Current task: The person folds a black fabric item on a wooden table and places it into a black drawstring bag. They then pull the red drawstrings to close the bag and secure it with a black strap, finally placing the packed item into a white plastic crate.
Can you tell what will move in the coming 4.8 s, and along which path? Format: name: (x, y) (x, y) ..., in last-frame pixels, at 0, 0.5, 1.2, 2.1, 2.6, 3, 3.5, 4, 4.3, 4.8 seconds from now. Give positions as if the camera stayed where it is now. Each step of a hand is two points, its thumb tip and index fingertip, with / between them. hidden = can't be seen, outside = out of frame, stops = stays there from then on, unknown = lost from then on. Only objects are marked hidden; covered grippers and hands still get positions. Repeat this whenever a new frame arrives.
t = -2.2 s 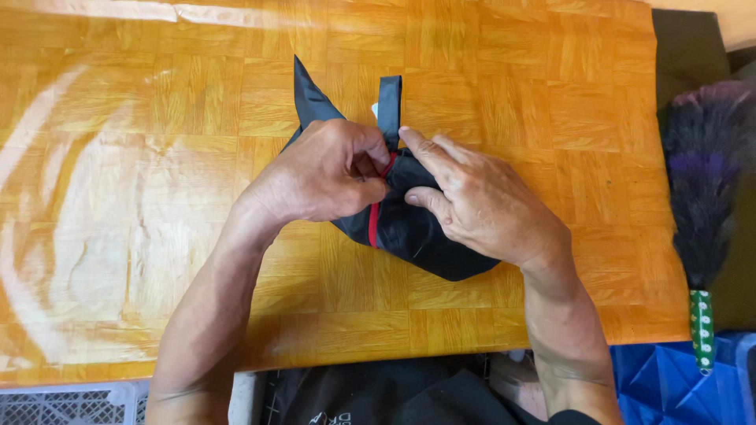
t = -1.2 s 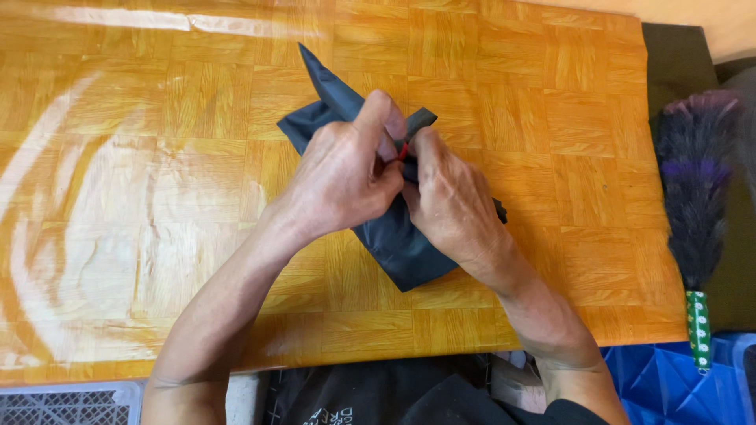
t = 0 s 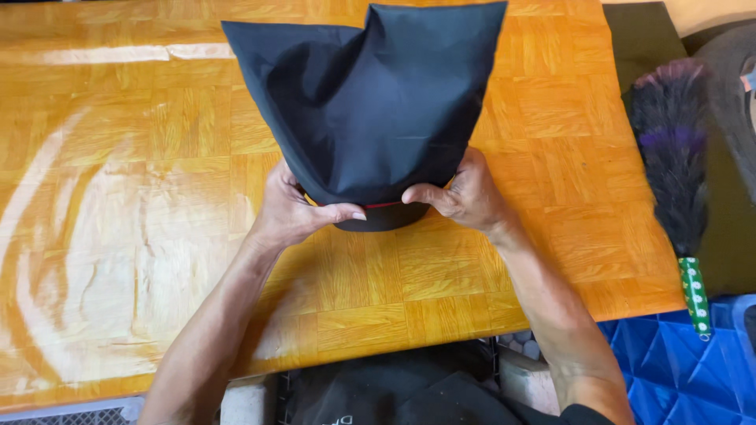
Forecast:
black pouch with red zipper: (366, 109) (377, 147) (386, 161) (383, 182) (388, 178) (386, 179) (378, 178) (384, 165) (376, 154) (375, 149)
folded black fabric item: (380, 220) (385, 223) hidden hidden hidden hidden hidden (390, 232) (382, 220) (384, 210)
left hand: (352, 220)/(331, 176) (357, 234)/(346, 206) (360, 230)/(343, 179) (369, 239)/(359, 200) (378, 235)/(357, 154) (380, 221)/(356, 166) (378, 223)/(357, 160) (385, 202)/(351, 174) (382, 189)/(294, 112) (371, 222)/(310, 177)
right hand: (409, 203)/(414, 171) (407, 213)/(413, 193) (412, 215)/(426, 173) (394, 224)/(402, 200) (411, 229)/(437, 163) (412, 224)/(442, 147) (392, 213)/(410, 173) (405, 192)/(420, 170) (399, 176)/(450, 130) (403, 210)/(434, 175)

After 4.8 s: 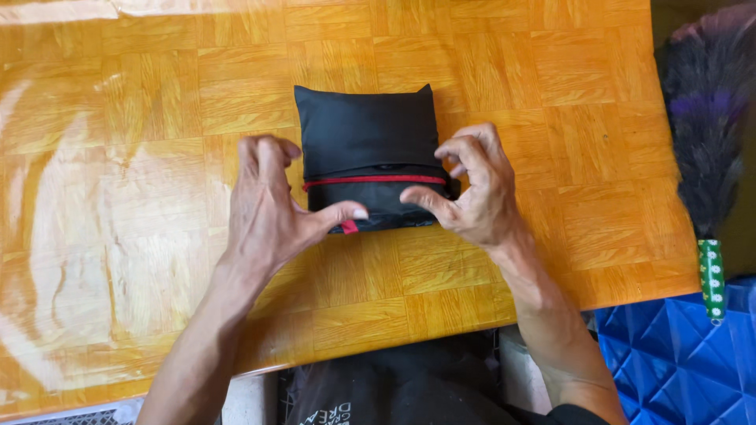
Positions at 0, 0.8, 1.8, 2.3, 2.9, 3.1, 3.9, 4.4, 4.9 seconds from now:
black pouch with red zipper: (369, 135) (368, 124) (366, 127) (370, 135) (381, 132) (383, 126) (397, 162) (396, 157) (385, 167)
left hand: (365, 221)/(292, 168) (340, 208)/(312, 185) (332, 198)/(313, 196) (330, 211)/(307, 208) (319, 199)/(306, 194) (337, 194)/(303, 184) (392, 218)/(390, 183) (385, 212)/(315, 133) (364, 173)/(359, 155)
right hand: (402, 208)/(439, 164) (405, 210)/(435, 179) (422, 198)/(440, 192) (435, 197)/(449, 204) (407, 204)/(430, 135) (411, 203)/(420, 150) (415, 167)/(430, 108) (408, 142)/(462, 87) (426, 128)/(403, 129)

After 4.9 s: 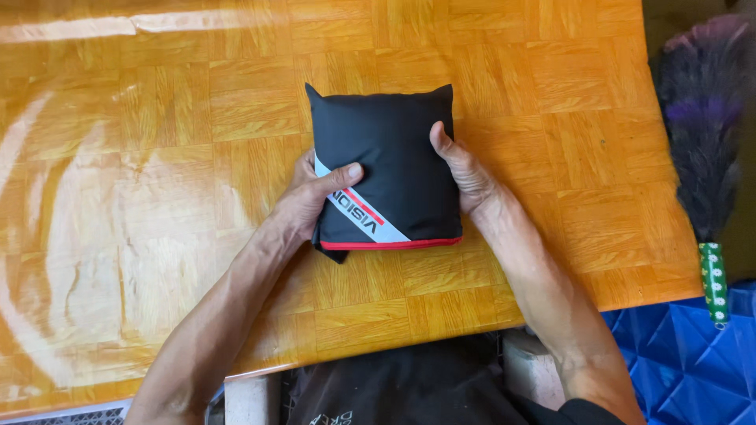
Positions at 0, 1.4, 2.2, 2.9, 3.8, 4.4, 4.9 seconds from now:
black pouch with red zipper: (386, 169) (393, 159) (367, 161) (369, 162) (372, 154) (381, 139) (382, 126)
left hand: (366, 174)/(360, 158) (370, 180)/(364, 169) (352, 171)/(297, 109) (344, 148)/(297, 107) (346, 170)/(248, 87) (357, 177)/(334, 135) (363, 173)/(331, 120)
right hand: (424, 130)/(403, 133) (412, 135)/(417, 133) (414, 139)/(446, 89) (385, 155)/(416, 104) (404, 178)/(425, 122) (410, 165)/(432, 124) (403, 155)/(420, 119)

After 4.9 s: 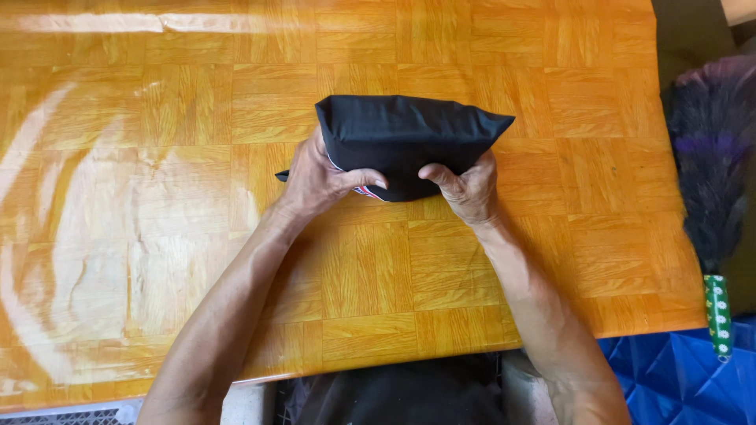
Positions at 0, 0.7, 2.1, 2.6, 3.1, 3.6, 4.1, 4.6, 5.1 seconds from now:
black pouch with red zipper: (405, 142) (385, 155) (402, 146) (401, 143) (399, 142) (395, 145) (395, 148) (398, 151) (397, 155)
left hand: (382, 186)/(355, 132) (380, 231)/(398, 164) (385, 208)/(382, 212) (398, 216)/(379, 217) (394, 220)/(394, 218) (396, 219)/(401, 214) (392, 211)/(390, 211) (405, 220)/(388, 219) (389, 198)/(335, 133)
right hand: (424, 172)/(443, 138) (393, 229)/(396, 165) (400, 228)/(396, 179) (405, 207)/(396, 190) (403, 198)/(404, 200) (399, 203)/(399, 205) (406, 201)/(392, 163) (395, 237)/(388, 169) (373, 251)/(402, 182)

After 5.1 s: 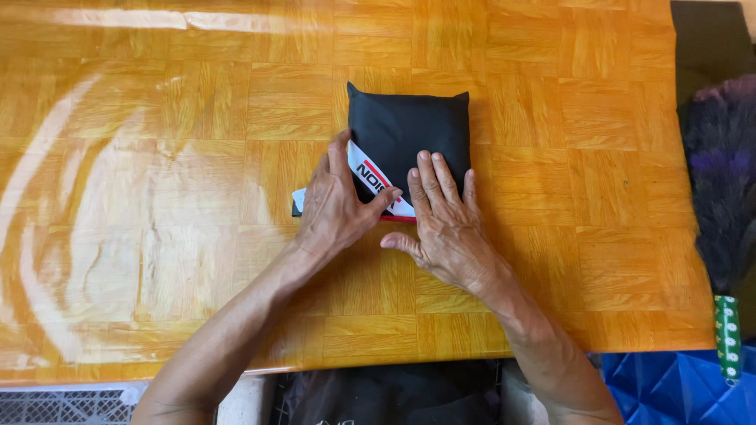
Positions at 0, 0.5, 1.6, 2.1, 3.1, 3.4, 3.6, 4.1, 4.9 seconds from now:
black pouch with red zipper: (409, 156) (409, 162) (408, 158) (411, 182) (409, 177) (419, 194) (418, 199) (401, 188) (401, 175)
left hand: (398, 198)/(348, 132) (410, 190)/(383, 172) (400, 185)/(368, 143) (397, 208)/(359, 138) (386, 177)/(318, 114) (407, 189)/(342, 116) (407, 195)/(389, 133) (407, 203)/(402, 155) (407, 194)/(402, 142)
right hand: (380, 249)/(412, 183) (458, 178)/(492, 146) (442, 160)/(461, 147) (395, 208)/(408, 150) (457, 180)/(439, 161) (447, 164)/(457, 160) (440, 168)/(456, 170) (407, 210)/(416, 153) (400, 205)/(410, 148)

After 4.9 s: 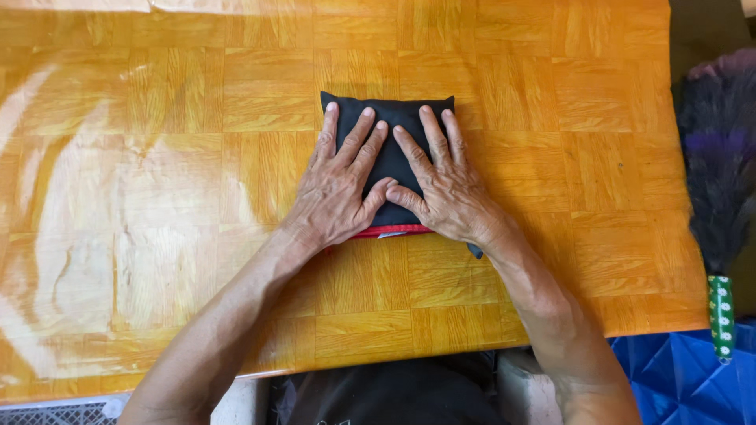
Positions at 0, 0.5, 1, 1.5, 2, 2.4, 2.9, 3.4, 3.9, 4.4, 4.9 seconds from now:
black pouch with red zipper: (389, 166) (387, 167) (397, 180) (390, 169) (383, 165) (382, 167) (386, 178) (381, 171) (380, 160) (364, 131) (370, 123)
left hand: (395, 186)/(388, 132) (396, 189)/(379, 130) (376, 160)/(329, 116) (400, 196)/(382, 124) (400, 214)/(380, 129) (402, 214)/(379, 131) (398, 190)/(378, 135) (404, 189)/(382, 132) (406, 198)/(403, 185) (374, 181)/(389, 172) (393, 224)/(389, 208)
right hand: (388, 198)/(397, 137) (391, 206)/(397, 140) (449, 142)/(452, 118) (407, 160)/(422, 100) (390, 167)/(411, 115) (389, 171)/(411, 115) (408, 170)/(416, 128) (389, 152)/(396, 101) (387, 245)/(406, 241) (360, 240)/(386, 227) (398, 227)/(405, 224)

